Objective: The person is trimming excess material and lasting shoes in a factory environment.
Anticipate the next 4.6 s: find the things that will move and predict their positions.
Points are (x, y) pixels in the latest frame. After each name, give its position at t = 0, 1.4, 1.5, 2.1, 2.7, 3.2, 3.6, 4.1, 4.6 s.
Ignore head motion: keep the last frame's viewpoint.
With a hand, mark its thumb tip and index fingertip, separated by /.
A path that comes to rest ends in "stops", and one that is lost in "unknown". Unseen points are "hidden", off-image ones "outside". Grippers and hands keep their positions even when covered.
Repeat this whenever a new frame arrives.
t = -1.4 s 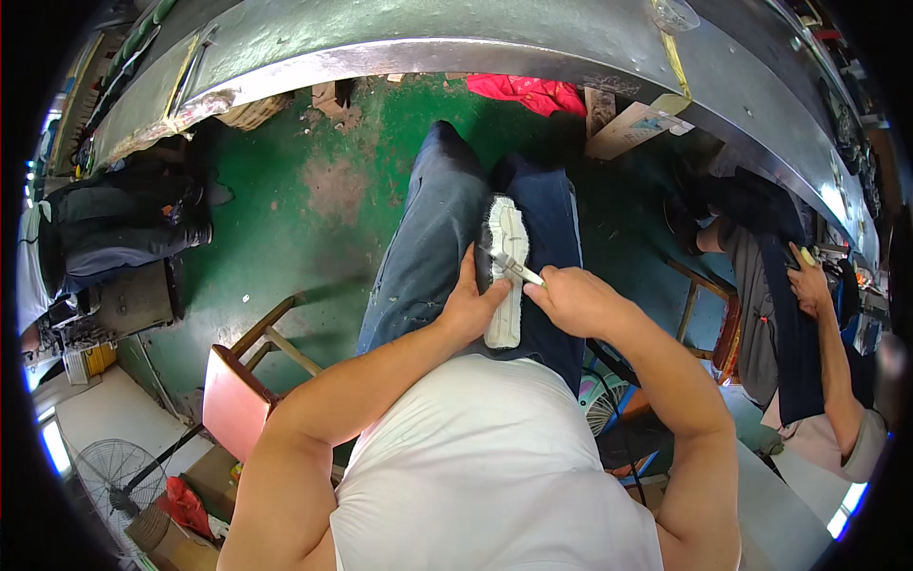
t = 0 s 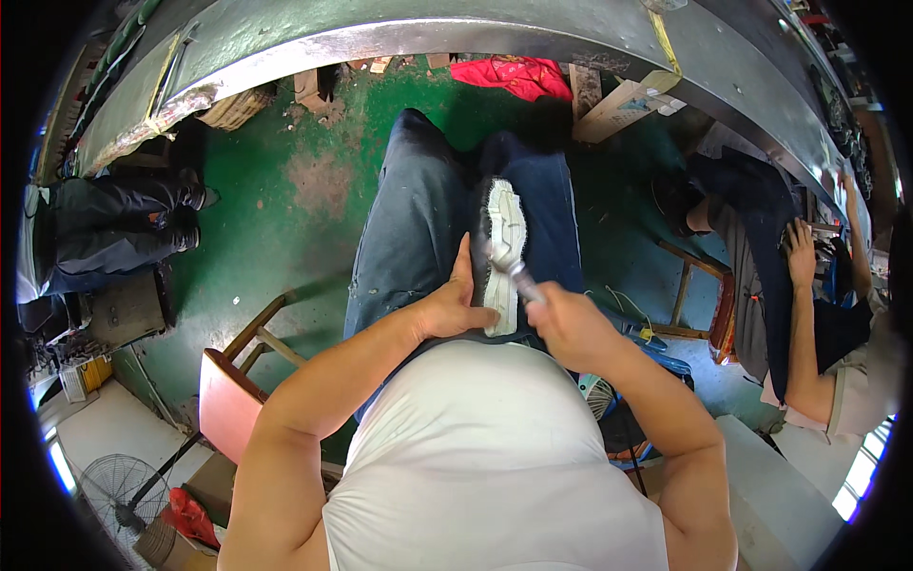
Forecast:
black and green shoe on a last with white bottom: (501, 258) (497, 261) (498, 261) (497, 256) (488, 214) (480, 209) (483, 217) (485, 167) outside
metal lasting pliers: (522, 280) (515, 221) (515, 214) (575, 267) (582, 287) (529, 322) (527, 320) (530, 333) (529, 290)
left hand: (497, 315)/(463, 236) (501, 254)/(474, 227) (502, 254)/(474, 227) (496, 236)/(495, 226) (495, 190)/(488, 177) (436, 181)/(491, 189) (438, 192)/(499, 203) (438, 166)/(494, 162) outside
right hand: (526, 311)/(539, 315) (519, 224)/(539, 243) (521, 223)/(537, 243) (573, 274)/(568, 297) (568, 302)/(573, 312) (543, 332)/(555, 303) (540, 326)/(547, 304) (540, 320)/(543, 299) (561, 246)/(563, 232)

